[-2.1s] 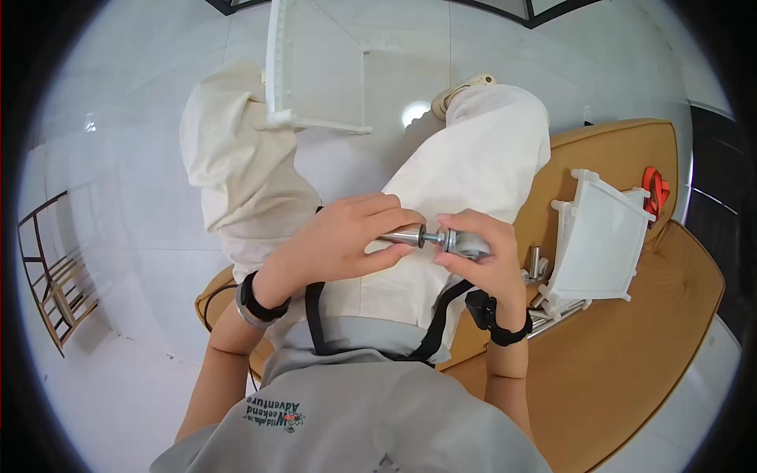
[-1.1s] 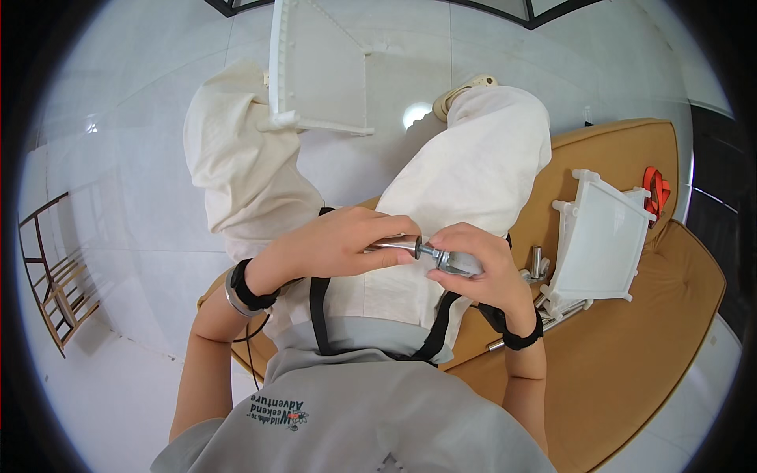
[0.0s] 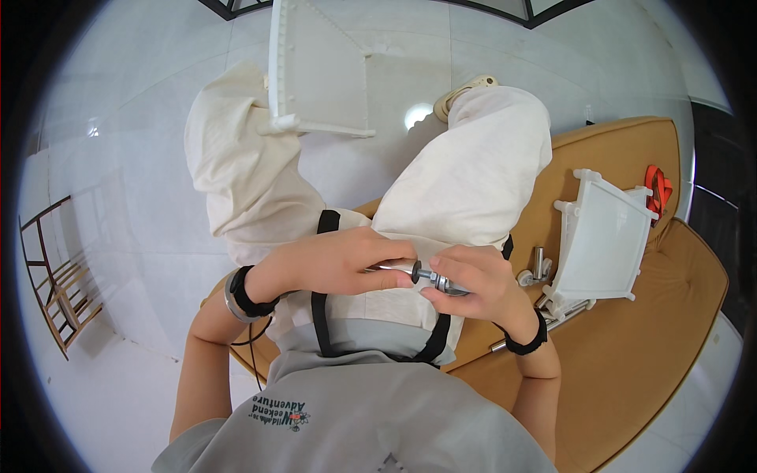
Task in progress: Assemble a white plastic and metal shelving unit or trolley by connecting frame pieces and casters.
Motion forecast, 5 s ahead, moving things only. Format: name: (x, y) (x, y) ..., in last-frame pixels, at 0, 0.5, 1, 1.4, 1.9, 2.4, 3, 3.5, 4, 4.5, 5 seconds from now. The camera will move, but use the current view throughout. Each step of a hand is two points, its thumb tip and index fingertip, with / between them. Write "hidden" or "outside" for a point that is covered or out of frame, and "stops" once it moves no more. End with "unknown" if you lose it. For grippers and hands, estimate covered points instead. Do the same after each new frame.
short chrome tube: (393, 267) (390, 279) (400, 266) (395, 269) (391, 277) (383, 297) (397, 273) (387, 274) (385, 279) stops
gray caster wheel: (450, 284) (443, 293) (447, 267) (444, 287) (437, 295) (427, 310) (445, 270) (447, 280) (447, 287) stops
left hand: (410, 285)/(400, 273) (405, 302)/(392, 282) (403, 283)/(390, 262) (401, 266)/(384, 257) (408, 296)/(383, 286) (398, 321)/(380, 300) (400, 289)/(382, 269) (401, 295)/(386, 273) (401, 300)/(385, 281) (401, 302)/(391, 291) (404, 302)/(395, 289)
right hand: (426, 286)/(432, 266) (421, 293)/(431, 280) (421, 262)/(433, 255) (421, 285)/(433, 269) (418, 300)/(430, 279) (413, 308)/(426, 298) (418, 262)/(429, 265) (416, 289)/(432, 267) (420, 307)/(419, 272) stops

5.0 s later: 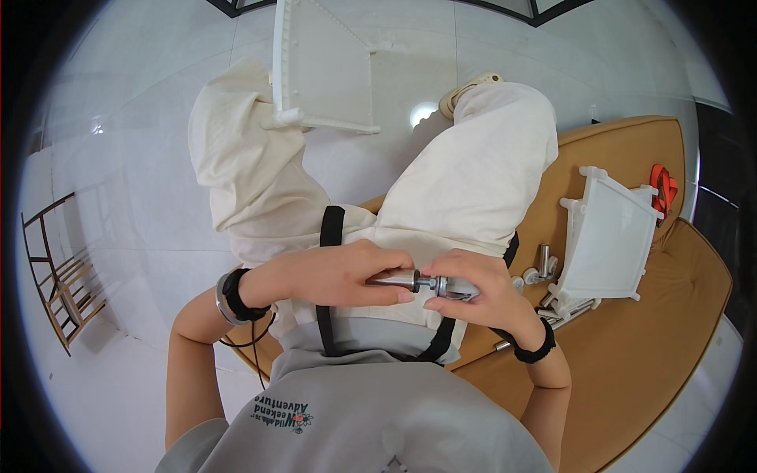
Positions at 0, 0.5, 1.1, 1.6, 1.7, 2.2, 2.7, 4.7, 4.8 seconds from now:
short chrome tube: (393, 279) (391, 281) (391, 280) (394, 280) (392, 282) (396, 294) (409, 282) (394, 306) (403, 295)
gray caster wheel: (454, 287) (455, 296) (455, 293) (457, 296) (454, 300) (448, 310) (457, 281) (437, 313) (453, 301)
left hand: (409, 298)/(400, 286) (410, 299)/(401, 287) (411, 294)/(394, 297) (414, 290)/(396, 296) (412, 293)/(393, 296) (414, 315)/(401, 302) (413, 300)/(416, 272) (404, 327)/(410, 300) (407, 316)/(412, 282)
right hand: (426, 306)/(420, 267) (430, 312)/(420, 280) (424, 306)/(428, 278) (423, 305)/(431, 280) (422, 308)/(433, 283) (426, 305)/(442, 296) (429, 274)/(442, 275) (422, 311)/(436, 302) (424, 294)/(439, 286)

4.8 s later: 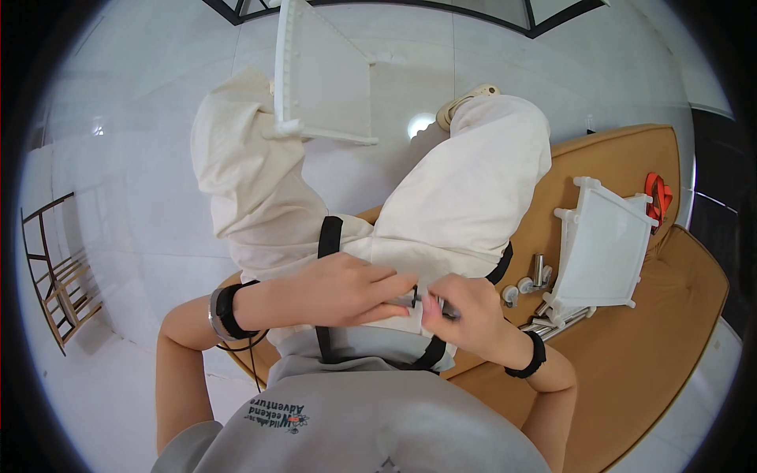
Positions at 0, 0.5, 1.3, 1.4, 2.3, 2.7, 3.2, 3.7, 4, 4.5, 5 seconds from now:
short chrome tube: (399, 302) (394, 275) (389, 286) (388, 284) (389, 317) (398, 299) (387, 282) (385, 293) (367, 315) stops
gray caster wheel: (447, 307) (442, 292) (434, 304) (432, 306) (440, 320) (436, 301) (440, 295) (443, 296) (417, 334) stops
left hand: (402, 322)/(407, 290) (399, 276)/(386, 267) (401, 297)/(383, 302) (403, 298)/(376, 301) (400, 336)/(383, 317) (401, 317)/(379, 293) (391, 299)/(388, 289) (398, 288)/(383, 295) (398, 304)/(373, 320) (382, 330)/(366, 339) (379, 335)/(373, 341)
right hand: (419, 301)/(433, 293) (418, 288)/(437, 275) (411, 307)/(425, 288) (411, 306)/(427, 286) (414, 321)/(426, 317) (413, 301)/(424, 299) (414, 317)/(420, 285) (418, 317)/(419, 284) (406, 341)/(409, 320) (399, 349)/(409, 325) (398, 348)/(408, 323)

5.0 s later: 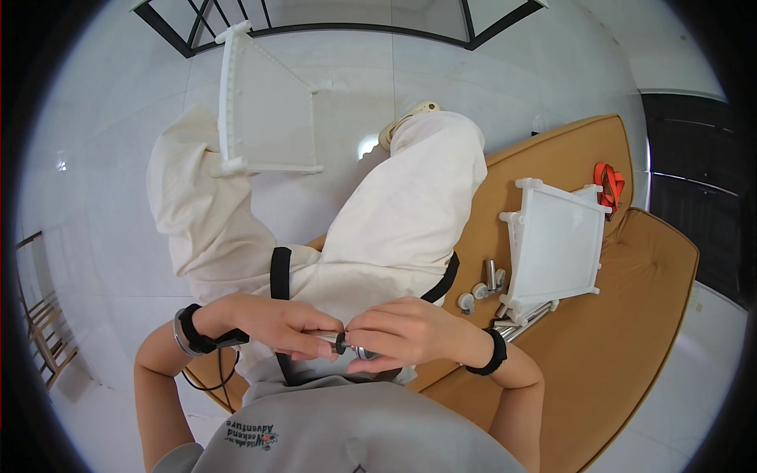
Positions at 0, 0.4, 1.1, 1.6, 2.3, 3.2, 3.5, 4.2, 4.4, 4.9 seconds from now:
short chrome tube: (321, 337) (323, 332) (337, 315) (329, 313) (326, 325) (327, 300) (329, 303) (329, 309) (336, 295) (317, 290)
gray caster wheel: (367, 351) (367, 347) (382, 314) (378, 321) (372, 336) (376, 311) (377, 316) (379, 316) (382, 291) (361, 300)
left hand: (333, 355)/(330, 361) (335, 349)/(321, 352) (347, 336)/(337, 313) (338, 302)/(340, 306) (342, 339)/(322, 337) (342, 308)/(331, 293) (341, 317)/(326, 314) (344, 328)/(332, 317) (342, 309)/(330, 291) (336, 299)/(318, 307)
right hand: (354, 365)/(358, 340) (350, 353)/(361, 333) (354, 317)/(366, 307) (355, 323)/(366, 307) (358, 334)/(367, 322) (355, 314)/(364, 296) (355, 318)/(361, 295) (359, 316)/(365, 305) (354, 297)/(362, 287) (343, 307)/(348, 284)

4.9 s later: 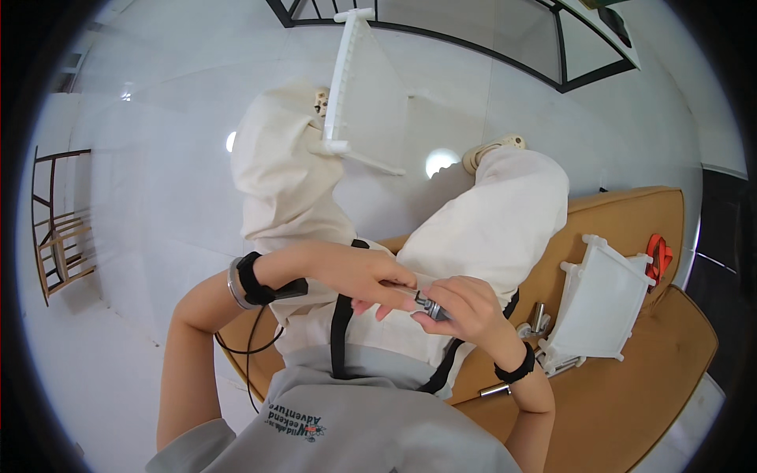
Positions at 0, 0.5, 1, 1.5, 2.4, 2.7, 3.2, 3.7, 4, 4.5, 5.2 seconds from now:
short chrome tube: (400, 291) (401, 301) (407, 297) (397, 301) (416, 273) (412, 228) (420, 240) (416, 145) (398, 133) (400, 154) (414, 160)
gray caster wheel: (438, 311) (442, 321) (452, 303) (439, 322) (458, 276) (465, 250) hidden hidden hidden hidden hidden
white plastic shelf tray: (365, 102) (365, 102) (365, 102) (365, 102) (365, 102) (365, 102) (365, 102) (365, 102) (365, 102) (383, 95) (394, 93)
left hand: (419, 304)/(393, 307) (416, 322)/(406, 315) (414, 315)/(412, 291) (413, 316)/(389, 319) (414, 292)/(415, 264) (402, 237)/(391, 205) (403, 251)/(394, 234) (339, 116)/(337, 76) (342, 57)/(316, 45) (374, 126)/(355, 112) (398, 109)/(378, 117)
right hand: (416, 313)/(430, 294) (424, 315)/(434, 306) (424, 302)/(436, 294) (418, 325)/(433, 305) (435, 274)/(442, 272) (440, 246)/(448, 241) (419, 252)/(426, 225) (426, 162)/(429, 145) (404, 147)/(405, 130) (404, 164)/(406, 151) (414, 170)/(423, 160)

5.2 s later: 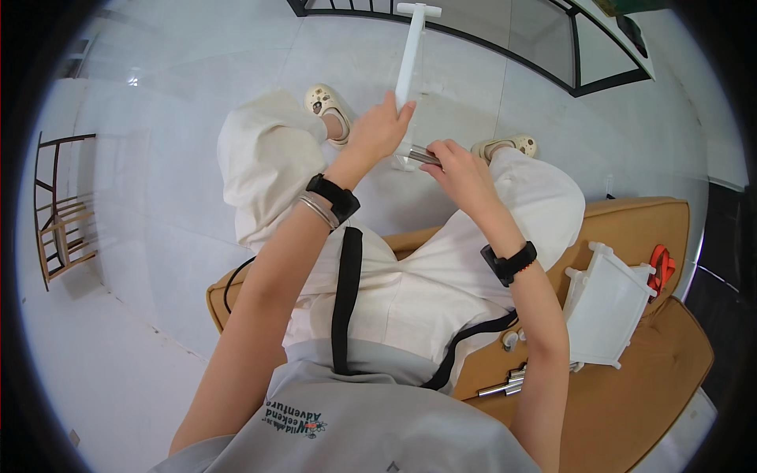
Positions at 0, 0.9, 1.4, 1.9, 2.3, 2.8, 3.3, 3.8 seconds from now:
short chrome tube: (427, 157) (420, 143) (422, 143) (425, 147) (422, 147) (431, 149) (425, 146) (423, 145)
white plastic shelf tray: (409, 88) (401, 77) (403, 77) (414, 80) (418, 79) (430, 82) (424, 80) (422, 81)
left hand: (413, 105)/(391, 111) (404, 90)/(383, 101) (410, 90)/(389, 100) (423, 93)/(400, 107) (423, 94)/(402, 108) (436, 97)/(414, 110) (430, 94)/(409, 106) (430, 92)/(407, 108)
right hand: (426, 168)/(436, 157) (418, 153)/(424, 141) (416, 153)/(422, 138) (425, 151)/(434, 146) (427, 152)/(433, 153) (433, 154)/(437, 148) (431, 153)/(432, 149) (429, 152)/(431, 144)

